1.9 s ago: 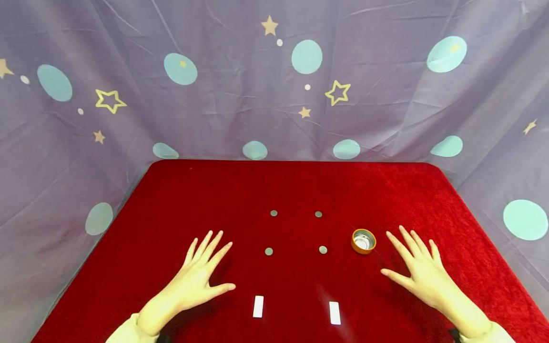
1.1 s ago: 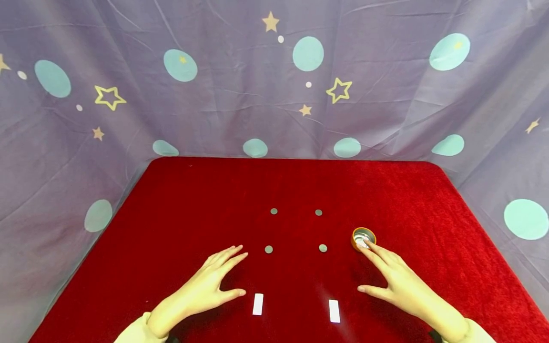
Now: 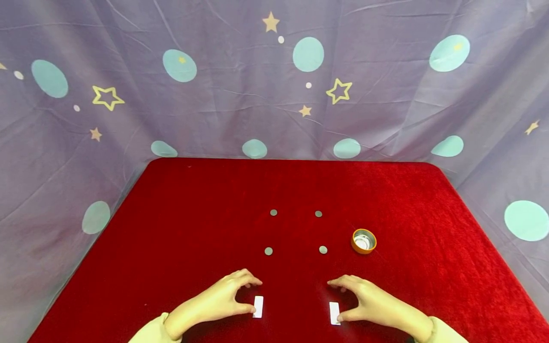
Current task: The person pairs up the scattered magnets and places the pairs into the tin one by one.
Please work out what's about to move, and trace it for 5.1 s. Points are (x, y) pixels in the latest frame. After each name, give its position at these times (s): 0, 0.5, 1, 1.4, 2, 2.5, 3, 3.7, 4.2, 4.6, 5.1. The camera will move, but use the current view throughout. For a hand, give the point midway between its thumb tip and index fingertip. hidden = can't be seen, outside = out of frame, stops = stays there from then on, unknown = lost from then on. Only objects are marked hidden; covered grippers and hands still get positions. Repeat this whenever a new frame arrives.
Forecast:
rectangular silver magnet: (258, 307) (258, 307) (258, 306) (259, 308) (272, 304) (282, 305) (287, 306) (296, 308) stops
rectangular silver magnet: (335, 313) (335, 313) (335, 313) (335, 313) (326, 307) (318, 305) (315, 304) (305, 307) stops
left hand: (252, 297) (254, 307) (254, 309) (254, 310) (265, 307) (275, 307) (280, 308) (288, 311) stops
right hand: (326, 302) (325, 315) (326, 316) (327, 314) (318, 310) (310, 308) (307, 306) (300, 308) stops

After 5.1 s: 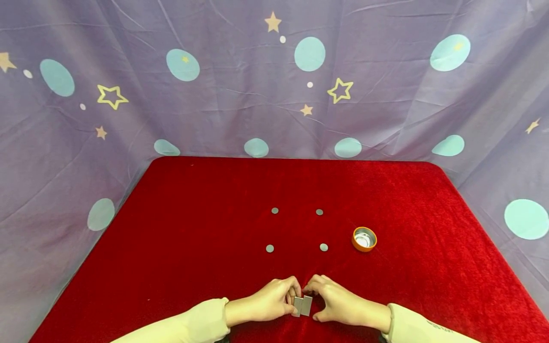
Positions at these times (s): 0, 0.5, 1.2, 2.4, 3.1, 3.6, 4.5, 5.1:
rectangular silver magnet: (298, 307) (295, 305) (285, 287) (306, 255) (318, 247) (326, 241) (342, 237) (348, 240)
rectangular silver magnet: (306, 306) (305, 304) (294, 283) (314, 252) (325, 244) (333, 238) (349, 235) (354, 238)
left hand: (292, 305) (291, 303) (280, 283) (300, 253) (312, 244) (319, 239) (336, 235) (342, 237)
right hand: (302, 307) (301, 306) (308, 294) (356, 244) (361, 237) stops

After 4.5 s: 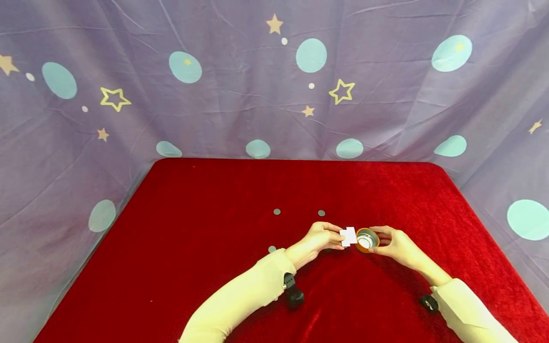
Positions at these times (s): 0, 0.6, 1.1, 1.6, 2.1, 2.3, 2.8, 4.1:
rectangular silver magnet: (345, 238) (350, 241) (356, 240) (359, 239) (361, 238) (362, 237) (361, 240) hidden
rectangular silver magnet: (352, 235) (356, 239) (362, 237) (365, 235) (366, 235) (365, 234) (364, 238) (361, 239)
left hand: (338, 235) (345, 238) (350, 237) (351, 237) (355, 236) (355, 236) (357, 237) (353, 235)

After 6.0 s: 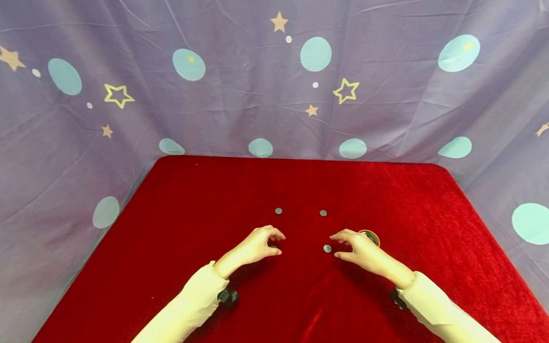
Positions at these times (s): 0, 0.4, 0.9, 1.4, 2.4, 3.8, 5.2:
round gray magnet: (273, 249) (273, 249) (273, 248) (273, 249) (288, 250) (303, 252) (304, 253)
round gray magnet: (328, 249) (328, 249) (327, 248) (328, 249) (319, 251) (310, 252) (311, 254)
left hand: (276, 246) (270, 249) (269, 251) (269, 250) (283, 252) (297, 255) (304, 256)
right hand: (327, 246) (324, 250) (322, 250) (322, 251) (314, 252) (305, 254) (336, 247)

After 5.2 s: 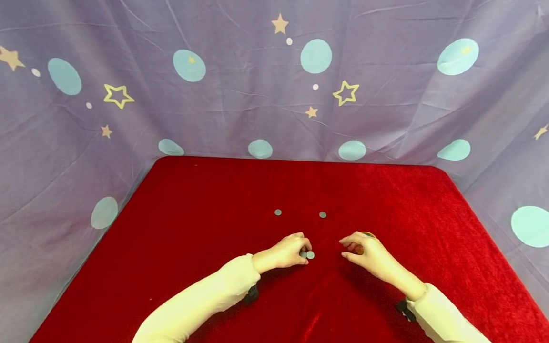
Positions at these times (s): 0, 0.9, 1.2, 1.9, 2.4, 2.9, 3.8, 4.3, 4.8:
round gray magnet: (304, 254) (306, 254) (307, 254) (325, 246) (340, 241) (351, 239) (364, 240) hidden hidden
round gray magnet: (311, 255) (311, 256) (312, 256) (330, 247) (345, 242) (356, 240) (370, 242) (370, 243) hidden
left hand: (303, 257) (303, 257) (304, 257) (324, 248) (338, 244) (349, 241) (362, 243) (364, 243) (351, 239)
right hand: (336, 249) (360, 244) stops

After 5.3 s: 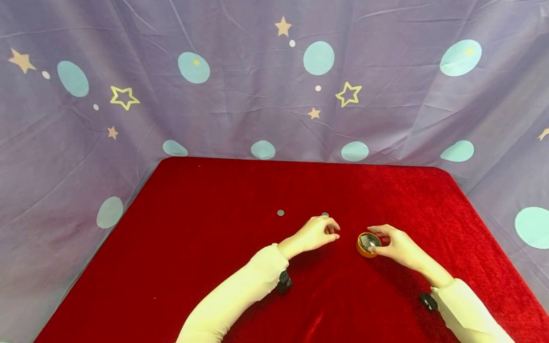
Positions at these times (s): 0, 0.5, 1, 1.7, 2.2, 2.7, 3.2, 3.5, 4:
left hand: (332, 233) (311, 228) (293, 225) (277, 217) (274, 213) (274, 213) (276, 213) stops
right hand: (362, 239) (351, 231) (337, 224) (325, 216) (319, 216) stops

